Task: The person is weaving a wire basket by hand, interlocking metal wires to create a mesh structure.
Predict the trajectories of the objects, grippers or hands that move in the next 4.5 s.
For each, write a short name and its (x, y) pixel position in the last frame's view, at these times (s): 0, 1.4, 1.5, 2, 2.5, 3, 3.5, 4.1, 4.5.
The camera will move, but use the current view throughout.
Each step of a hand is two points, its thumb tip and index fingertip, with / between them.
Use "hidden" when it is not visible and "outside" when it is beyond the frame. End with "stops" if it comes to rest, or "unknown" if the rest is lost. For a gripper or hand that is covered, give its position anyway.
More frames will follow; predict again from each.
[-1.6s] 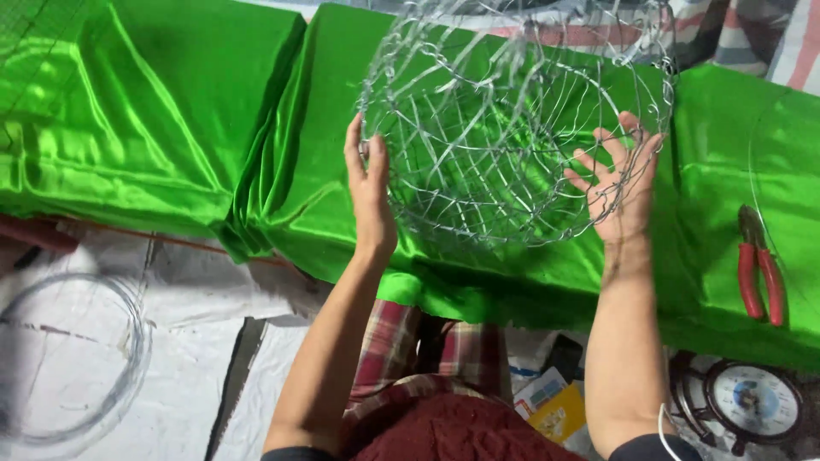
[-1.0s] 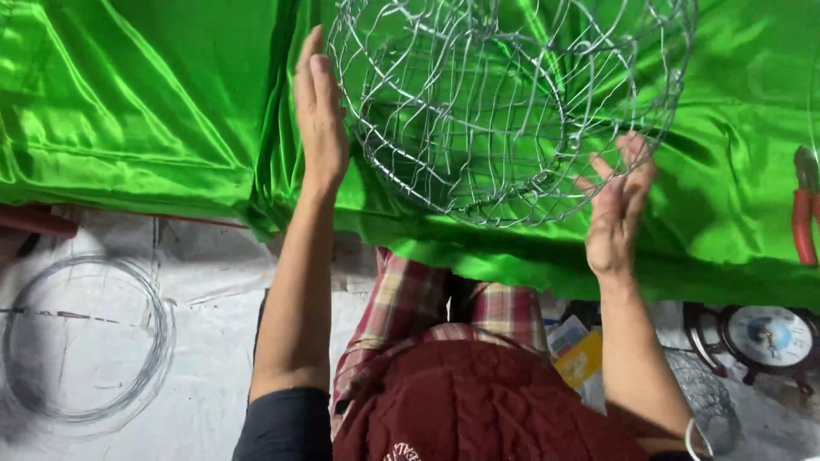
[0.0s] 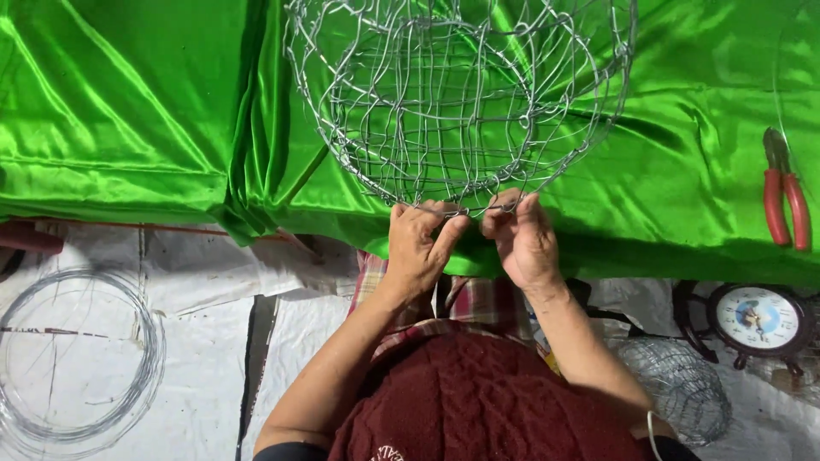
large woven wire basket: (459, 92) (473, 81) (466, 82) (464, 83) (468, 61) (450, 51) (410, 64) (410, 67) (453, 60)
left hand: (469, 218)/(458, 225) (305, 44)/outside (291, 45)/outside (369, 180)/(361, 165) (325, 102)/(335, 101) (377, 146)/(350, 123) (374, 166)/(343, 142) (369, 169)/(344, 136) (370, 148)/(351, 115)
right hand: (538, 194)/(498, 210) (572, 170)/(549, 185) (569, 173)/(539, 182) (600, 100)/(573, 87) (545, 138)/(574, 101) (591, 157)/(587, 121) (616, 26)/(610, 2) (664, 60)/(671, 58) (660, 99)/(679, 71)

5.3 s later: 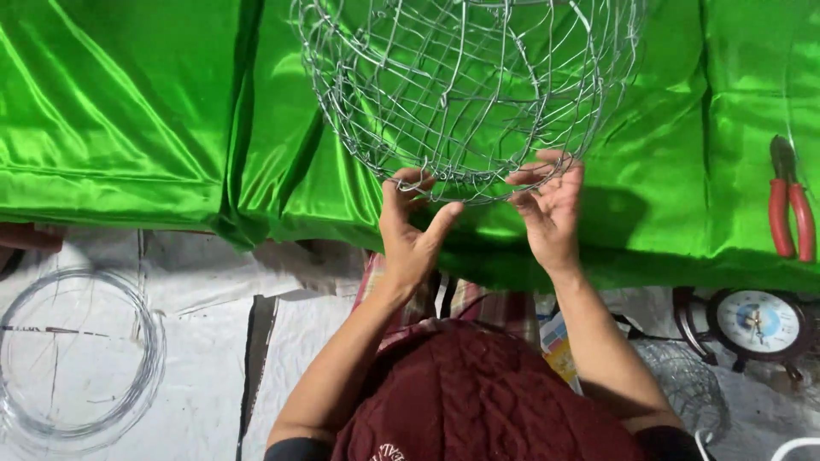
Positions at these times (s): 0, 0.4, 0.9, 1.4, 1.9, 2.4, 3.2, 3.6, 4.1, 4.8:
large woven wire basket: (466, 87) (461, 69) (461, 73) (459, 63) (474, 58) (453, 57) (469, 48) (473, 47) (480, 39) (493, 48)
left hand: (464, 207)/(418, 170) (460, 201)/(421, 191) (465, 208)/(422, 195) (461, 214)/(418, 194) (400, 194)/(401, 192) (461, 137)/(366, 76) (420, 117)/(393, 85) (445, 127)/(364, 72) (491, 187)/(475, 158) (450, 172)/(451, 150)
right hand: (513, 192)/(545, 154) (509, 187)/(530, 175) (521, 194)/(527, 179) (561, 181)/(553, 169) (642, 136)/(645, 119) (492, 147)/(544, 87) (513, 134)/(526, 125) (522, 139)/(548, 98) (475, 143)/(539, 115) (569, 123)/(596, 94)

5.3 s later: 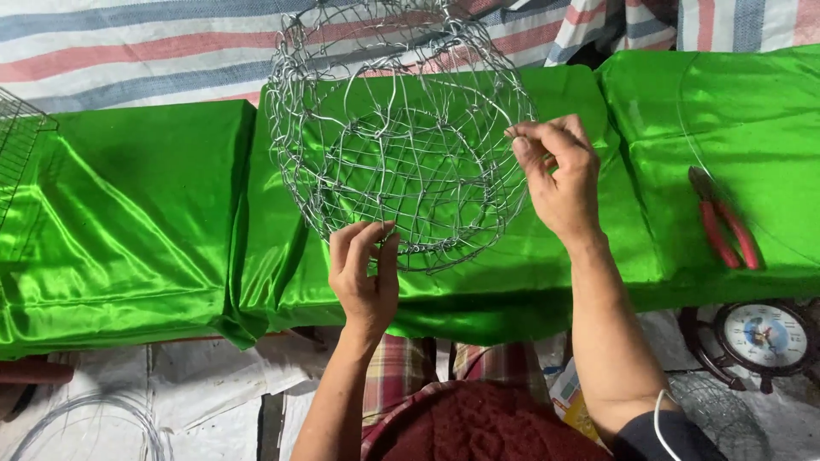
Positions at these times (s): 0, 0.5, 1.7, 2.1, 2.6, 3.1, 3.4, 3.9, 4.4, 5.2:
large woven wire basket: (400, 131) (396, 135) (407, 154) (398, 152) (395, 151) (396, 143) (396, 150) (392, 164) (393, 159) (394, 154)
left hand: (393, 231)/(389, 220) (388, 231)/(383, 220) (248, 133)/(253, 113) (400, 253)/(370, 221) (405, 260)/(392, 230) (412, 269)/(396, 240) (409, 267)/(393, 240) (408, 264)/(389, 244) (418, 261)/(383, 255) (420, 256)/(382, 256)
right hand: (515, 139)/(513, 130) (500, 160)/(509, 129) (503, 225)/(529, 167) (497, 213)/(535, 163) (480, 193)/(499, 191) (523, 147)/(518, 144) (495, 186)/(501, 167) (451, 239)/(481, 222) (423, 260)/(460, 225) (506, 216)/(531, 186)

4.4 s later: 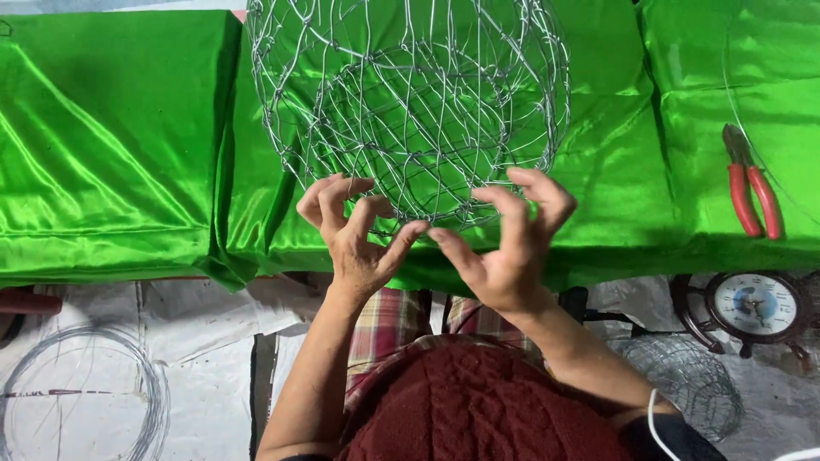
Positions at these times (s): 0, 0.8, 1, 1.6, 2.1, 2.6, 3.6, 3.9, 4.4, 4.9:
large woven wire basket: (409, 102) (409, 96) (411, 92) (414, 95) (411, 111) (418, 114) (390, 77) (407, 86) (408, 98) (416, 107)
left hand: (430, 226)/(389, 216) (431, 221)/(388, 217) (432, 223)/(389, 217) (432, 221)/(388, 215) (433, 217)/(384, 215) (433, 219)/(388, 217) (429, 221)/(386, 208) (427, 210)/(401, 195) (399, 185)/(397, 203) (410, 213)/(414, 180)
right hand: (435, 225)/(480, 188) (531, 181)/(564, 147) (542, 172)/(553, 156) (569, 141)/(576, 111) (561, 186)/(554, 182) (547, 180)/(524, 191) (435, 183)/(444, 175) (432, 208)/(438, 177) (446, 213)/(464, 206) (445, 215)/(467, 197)

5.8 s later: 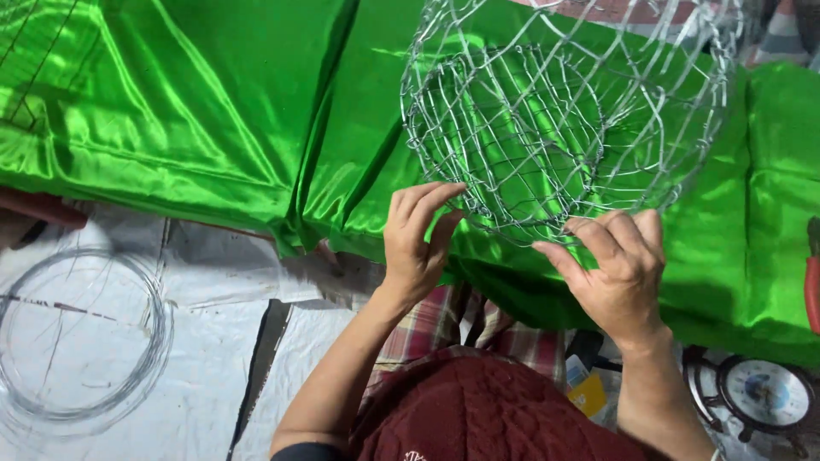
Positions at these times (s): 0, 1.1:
large woven wire basket: (564, 113) (579, 85)
left hand: (461, 210)/(461, 184) (501, 115)/(460, 33)

